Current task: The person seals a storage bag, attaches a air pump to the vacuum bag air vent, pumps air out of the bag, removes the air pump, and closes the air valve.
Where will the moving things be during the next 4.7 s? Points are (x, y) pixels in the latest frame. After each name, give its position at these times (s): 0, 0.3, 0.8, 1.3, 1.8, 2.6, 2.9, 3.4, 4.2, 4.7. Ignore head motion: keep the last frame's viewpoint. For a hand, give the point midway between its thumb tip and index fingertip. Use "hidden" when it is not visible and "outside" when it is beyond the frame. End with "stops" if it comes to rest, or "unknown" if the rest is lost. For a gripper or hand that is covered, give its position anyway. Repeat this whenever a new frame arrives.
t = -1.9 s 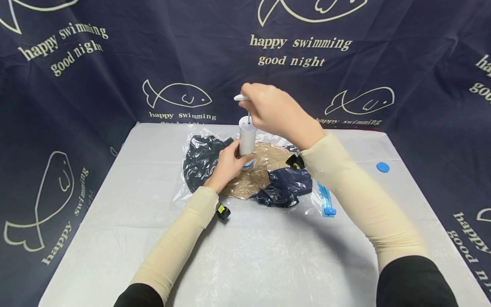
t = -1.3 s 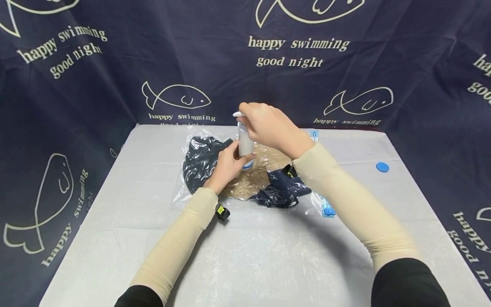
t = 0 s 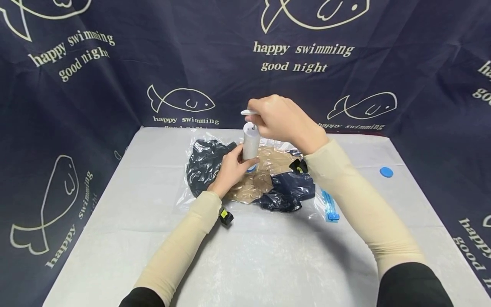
right hand: (258, 117) (259, 100) (263, 66) (255, 107) (254, 124) (256, 124) (258, 124) (259, 104) (259, 83) (254, 122)

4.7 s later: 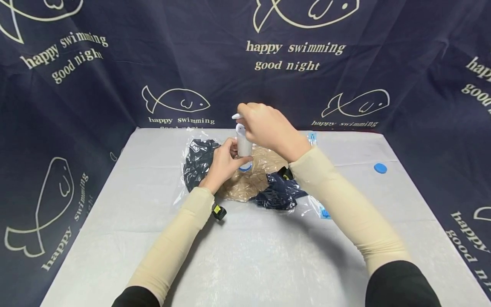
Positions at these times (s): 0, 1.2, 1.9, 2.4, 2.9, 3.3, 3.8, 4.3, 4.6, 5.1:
right hand: (247, 120) (248, 116) (248, 79) (245, 117) (245, 126) (245, 122) (248, 122) (245, 127) (248, 110) (253, 74)

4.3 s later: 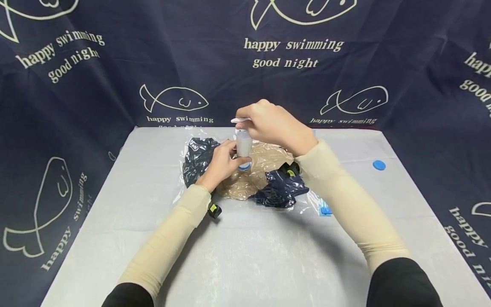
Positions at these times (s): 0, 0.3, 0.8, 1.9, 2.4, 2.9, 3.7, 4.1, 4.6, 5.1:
right hand: (243, 125) (246, 108) (251, 71) (250, 122) (249, 124) (251, 123) (256, 79) (252, 84) (251, 118) (247, 123)

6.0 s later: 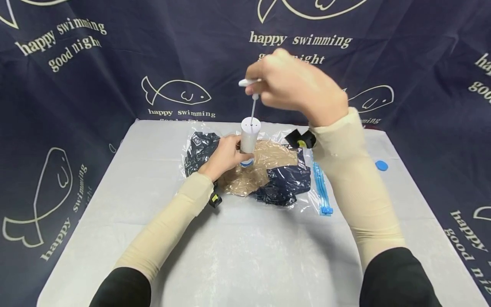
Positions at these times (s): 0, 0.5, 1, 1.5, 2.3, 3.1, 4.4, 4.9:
left hand: (255, 151) (253, 152) (255, 152) (257, 151) (235, 154) (219, 190) stops
right hand: (259, 89) (254, 69) (253, 101) (253, 122) (253, 113) (257, 137) (255, 134) (256, 132)

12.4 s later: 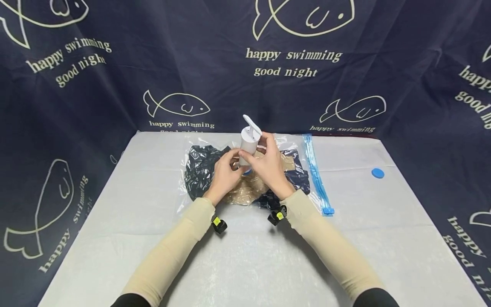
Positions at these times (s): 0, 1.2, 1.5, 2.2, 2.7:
white hand air pump: (249, 146) (333, 128) (354, 132) (354, 151) (356, 153)
left hand: (251, 159) (215, 201) (213, 201) (216, 199) (217, 199)
right hand: (253, 143) (339, 123) (362, 125) (364, 148) (382, 151)

